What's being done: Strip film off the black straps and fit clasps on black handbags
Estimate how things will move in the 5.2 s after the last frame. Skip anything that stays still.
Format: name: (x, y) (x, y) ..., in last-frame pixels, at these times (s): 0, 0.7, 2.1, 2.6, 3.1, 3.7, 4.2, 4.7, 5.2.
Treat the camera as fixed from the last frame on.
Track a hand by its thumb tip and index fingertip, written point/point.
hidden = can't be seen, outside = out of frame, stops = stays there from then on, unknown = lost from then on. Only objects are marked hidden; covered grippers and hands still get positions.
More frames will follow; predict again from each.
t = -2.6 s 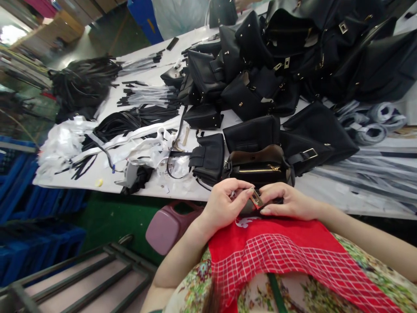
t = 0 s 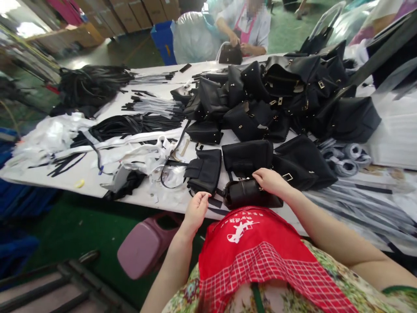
black handbag with gold clasp: (251, 193) (252, 194) (233, 184) (270, 138) (270, 70) (280, 95) stops
black handbag with gold clasp: (248, 156) (248, 156) (248, 156) (248, 156) (248, 156) (244, 157) (260, 146) (266, 175) (274, 174)
left hand: (210, 194)/(210, 197) (201, 207)/(205, 210) (197, 203)/(199, 205) (197, 195)/(201, 197) (203, 191)/(205, 194) unknown
right hand: (253, 175)/(252, 178) (261, 202)/(257, 196) (258, 186)/(250, 180) (290, 139)/(286, 133) (268, 97)/(272, 93) (269, 155)/(262, 159) (287, 133)/(285, 132) (288, 137)/(281, 140) (292, 133)/(284, 136)

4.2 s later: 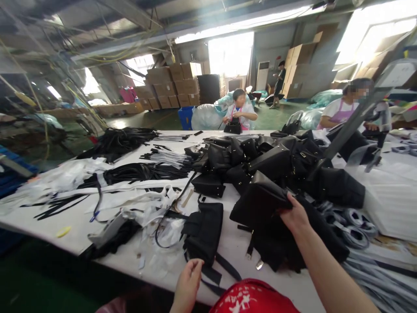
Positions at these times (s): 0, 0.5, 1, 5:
black handbag with gold clasp: (261, 204) (270, 239) (273, 238) (277, 275)
left hand: (204, 260)/(203, 266) (234, 241)/(237, 244) (254, 228)/(253, 222) (251, 260)/(254, 273)
right hand: (283, 195)/(281, 193) (284, 199)/(279, 201) (285, 196)/(279, 198) (298, 244)/(294, 235)

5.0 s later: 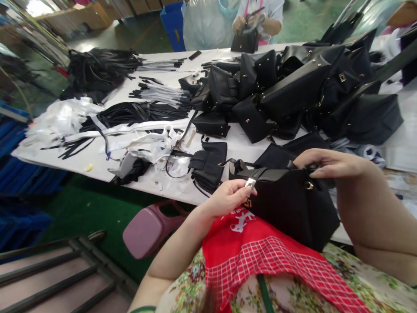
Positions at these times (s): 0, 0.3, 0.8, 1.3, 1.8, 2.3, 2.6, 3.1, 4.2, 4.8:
black handbag with gold clasp: (293, 204) (263, 180) (257, 179) (259, 182) (261, 184) (260, 186) (253, 187) (251, 184) (256, 178) (262, 178)
left hand: (254, 188)/(255, 197) (272, 196)/(271, 206) (263, 212)/(262, 194) (262, 215)/(269, 212) (262, 214)/(262, 218) (256, 216)/(247, 202) (255, 204)/(246, 214) (256, 192)/(254, 202) (263, 194)/(264, 194) (262, 193)/(262, 195)
right hand: (313, 175)/(309, 167) (277, 197)/(270, 174) (259, 197)/(252, 188) (255, 201)/(247, 185) (254, 205)/(244, 191) (247, 216)/(243, 212) (246, 209)/(255, 212) (269, 187)/(263, 191) (265, 200)/(262, 186) (266, 199)/(262, 185)

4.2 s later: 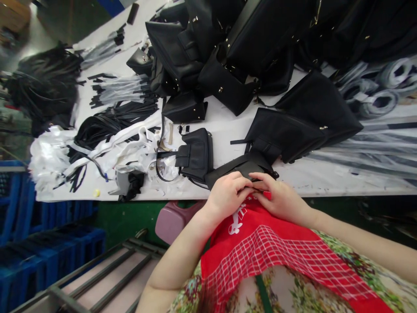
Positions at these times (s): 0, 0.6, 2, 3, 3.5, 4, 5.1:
black handbag with gold clasp: (241, 170) (245, 169) (247, 168) (237, 175) (246, 173) (237, 173) outside
left hand: (251, 189)/(254, 189) (251, 187)/(250, 190) (248, 188)/(249, 190) (239, 200)/(238, 204) (234, 189)/(236, 186) (245, 187)/(244, 191) (159, 193)/(171, 184)
right hand: (257, 194)/(249, 178) (257, 193)/(249, 177) (247, 194)/(244, 177) (248, 195)/(244, 180) stops

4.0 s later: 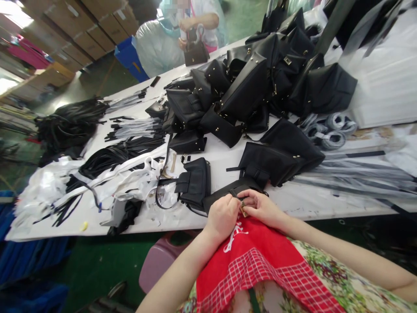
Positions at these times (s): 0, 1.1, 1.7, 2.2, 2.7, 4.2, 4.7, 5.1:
black handbag with gold clasp: (231, 193) (172, 54) (190, 94) (190, 94) (190, 94) (199, 92) (185, 88) (193, 93)
black handbag with gold clasp: (267, 163) (267, 163) (263, 169) (255, 178) (251, 185) (190, 122) stops
left hand: (238, 204)/(238, 208) (164, 209)/(174, 204) (181, 202)/(189, 200) (186, 201)/(196, 201) (195, 196)/(203, 198) (211, 169)/(215, 173) unknown
right hand: (243, 210)/(238, 198) (199, 13)/outside (264, 161)/(271, 153) (261, 163)/(261, 166) (257, 173)/(259, 171) (206, 103)/(211, 107) (185, 98)/(185, 107) (184, 102)/(185, 112)

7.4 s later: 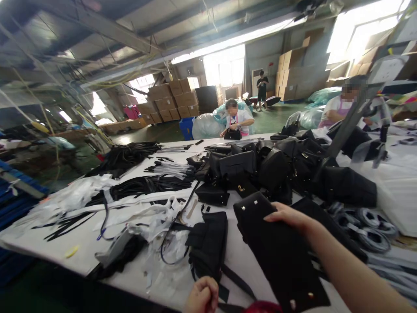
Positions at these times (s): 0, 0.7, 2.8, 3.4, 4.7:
black handbag with gold clasp: (280, 252) (311, 299) (294, 276) (304, 296) (284, 273)
left hand: (216, 283)/(213, 290) (258, 271)/(255, 266) outside (272, 242)/(269, 236) (249, 298)/(248, 276)
right hand: (264, 220)/(259, 216) (284, 265)/(277, 264) unknown

